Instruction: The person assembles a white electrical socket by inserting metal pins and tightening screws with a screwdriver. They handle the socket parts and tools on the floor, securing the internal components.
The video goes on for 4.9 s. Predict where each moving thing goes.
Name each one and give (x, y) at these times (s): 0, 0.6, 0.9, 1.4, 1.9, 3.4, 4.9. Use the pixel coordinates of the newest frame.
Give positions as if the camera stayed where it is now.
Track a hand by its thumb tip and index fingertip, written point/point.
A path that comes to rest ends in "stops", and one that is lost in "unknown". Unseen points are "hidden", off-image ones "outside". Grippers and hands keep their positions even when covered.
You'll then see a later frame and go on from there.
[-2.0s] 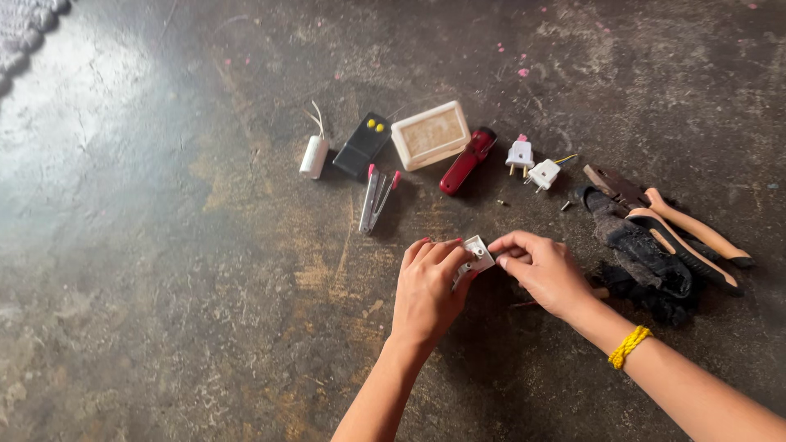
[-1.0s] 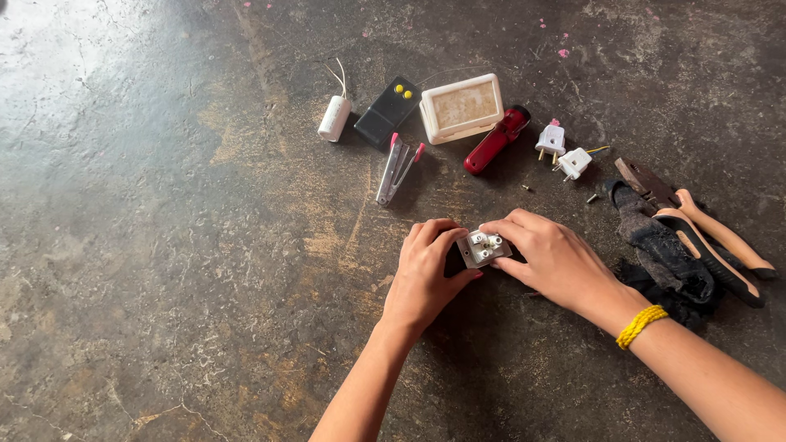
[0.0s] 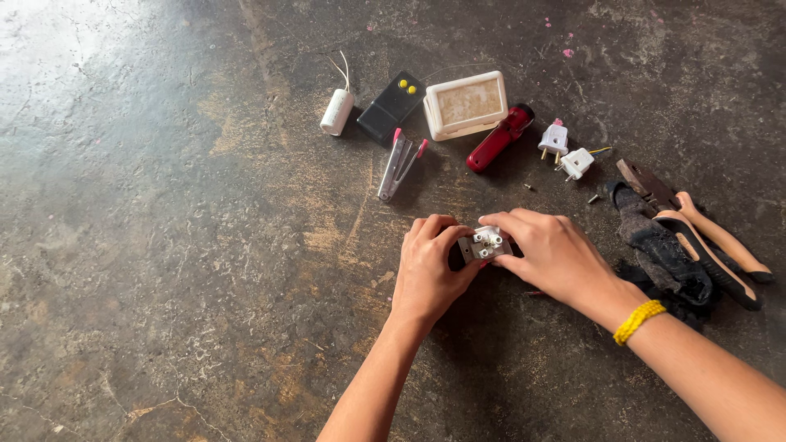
red-shafted screwdriver: (560, 289) (560, 289) (560, 289) (560, 289) (560, 289) hidden (511, 243)
right hand: (497, 258)/(488, 221) (513, 260)/(496, 246) (509, 260)/(491, 245) (493, 239)/(494, 230) (490, 236)/(493, 231) (536, 260)/(539, 254) (547, 255)/(527, 235)

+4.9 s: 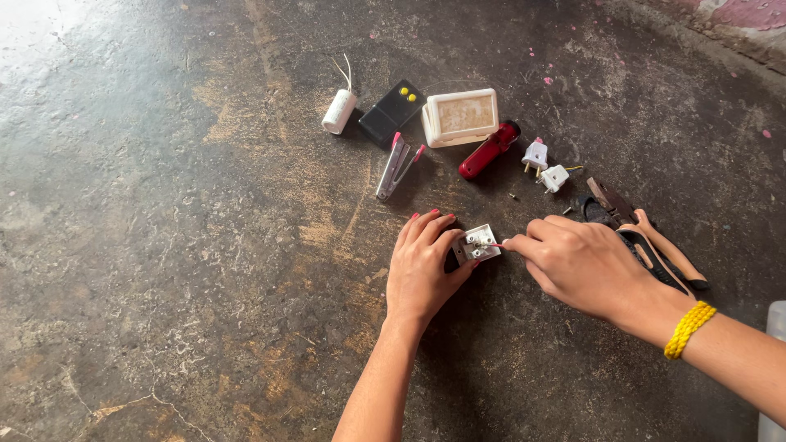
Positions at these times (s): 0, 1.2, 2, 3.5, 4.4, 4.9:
right hand: (528, 260)/(511, 240) (504, 242)/(485, 232) (513, 237)/(501, 230) (506, 234)/(512, 235) (523, 236)/(514, 234) (519, 237)/(507, 235)

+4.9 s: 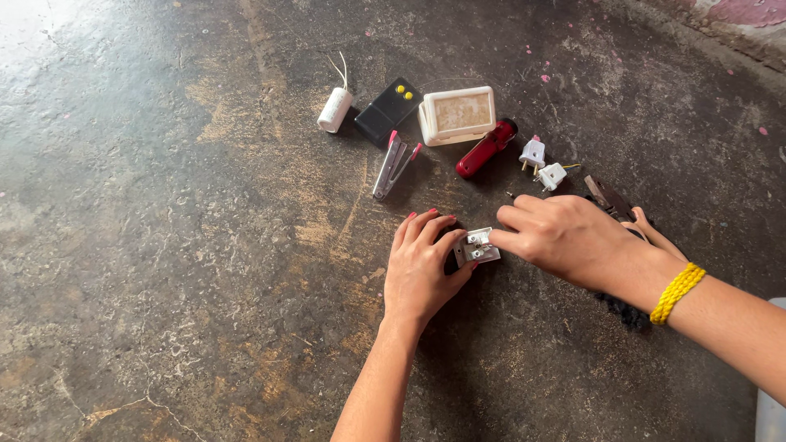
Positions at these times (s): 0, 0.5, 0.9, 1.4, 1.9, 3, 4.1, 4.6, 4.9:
right hand: (518, 236)/(506, 234) (497, 247)/(526, 236) (510, 248)/(512, 231) (510, 247)/(513, 238) (493, 234)/(502, 234) (491, 249)/(499, 236) (524, 240)/(517, 240) (511, 239)/(511, 242) (511, 245)/(507, 246)

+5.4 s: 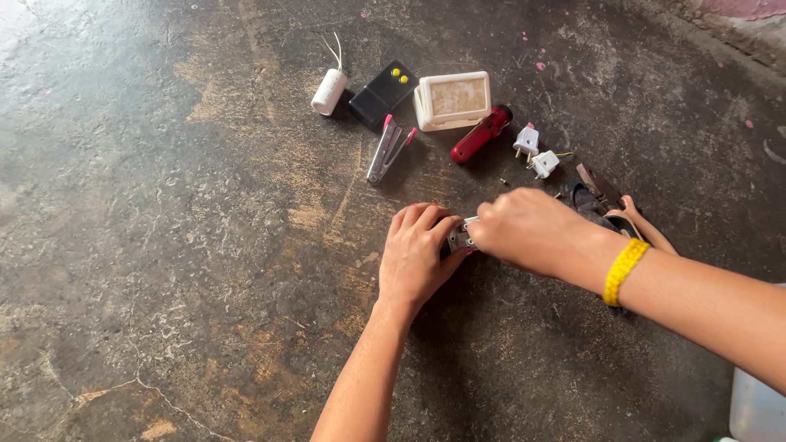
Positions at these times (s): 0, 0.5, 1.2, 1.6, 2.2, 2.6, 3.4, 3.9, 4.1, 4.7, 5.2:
red-shafted screwdriver: hidden hidden hidden hidden hidden hidden hidden hidden (485, 232) (504, 231) (521, 230)
right hand: (498, 232)/(498, 230) (493, 227)/(500, 225) (519, 233)/(508, 231) (516, 229)/(513, 231) (505, 232)/(509, 235) (502, 230)/(502, 230) (505, 223)/(508, 227) (499, 232)/(499, 231) (501, 221)/(502, 218) (508, 230)/(505, 224) (516, 237)/(520, 227)

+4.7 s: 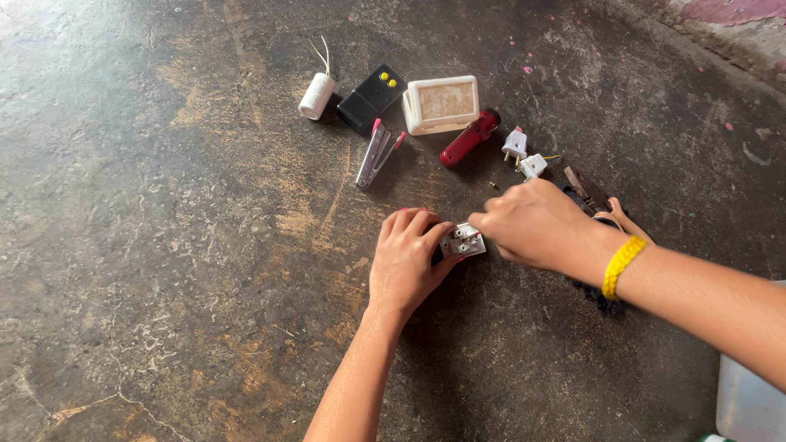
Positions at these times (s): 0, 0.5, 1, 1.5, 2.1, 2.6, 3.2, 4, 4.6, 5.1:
red-shafted screwdriver: (497, 235) (514, 233) (490, 236) (486, 236) hidden hidden (530, 226) (488, 228) (470, 223) (509, 232)
right hand: (501, 234)/(497, 227) (510, 241)/(513, 231) (503, 241)/(500, 230) (496, 237)/(505, 234) (486, 233)/(492, 228) (479, 230)/(491, 224) (536, 227)/(541, 229) (466, 235)/(468, 238) (460, 237)/(470, 231) (491, 234)/(485, 227)

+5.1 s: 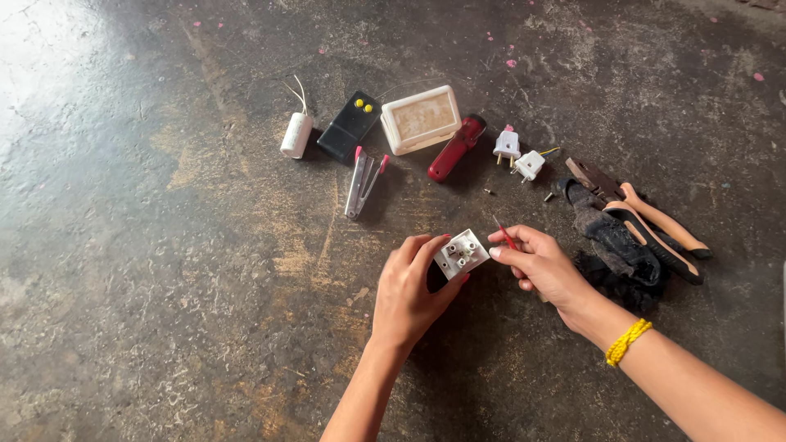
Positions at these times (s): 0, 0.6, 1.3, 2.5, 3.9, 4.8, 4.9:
white electrical socket: (461, 254) (496, 234) (576, 87) (691, 101) (546, 65) (555, 54) (557, 55)
red-shafted screwdriver: (513, 244) (521, 213) (657, 118) (736, 101) (688, 77) (725, 94) (729, 92)
left hand: (462, 278)/(445, 236) (499, 264)/(485, 214) (578, 73)/(548, 98) (654, 119)/(782, 30) (560, 103)/(548, 24) (558, 101)/(563, 12) (559, 101)/(566, 8)
right hand: (494, 250)/(489, 243) (510, 209)/(494, 213) (655, 51)/(590, 106) outside/(631, 50) (698, 105)/(675, 54) (716, 113)/(741, 96) (718, 110)/(750, 97)

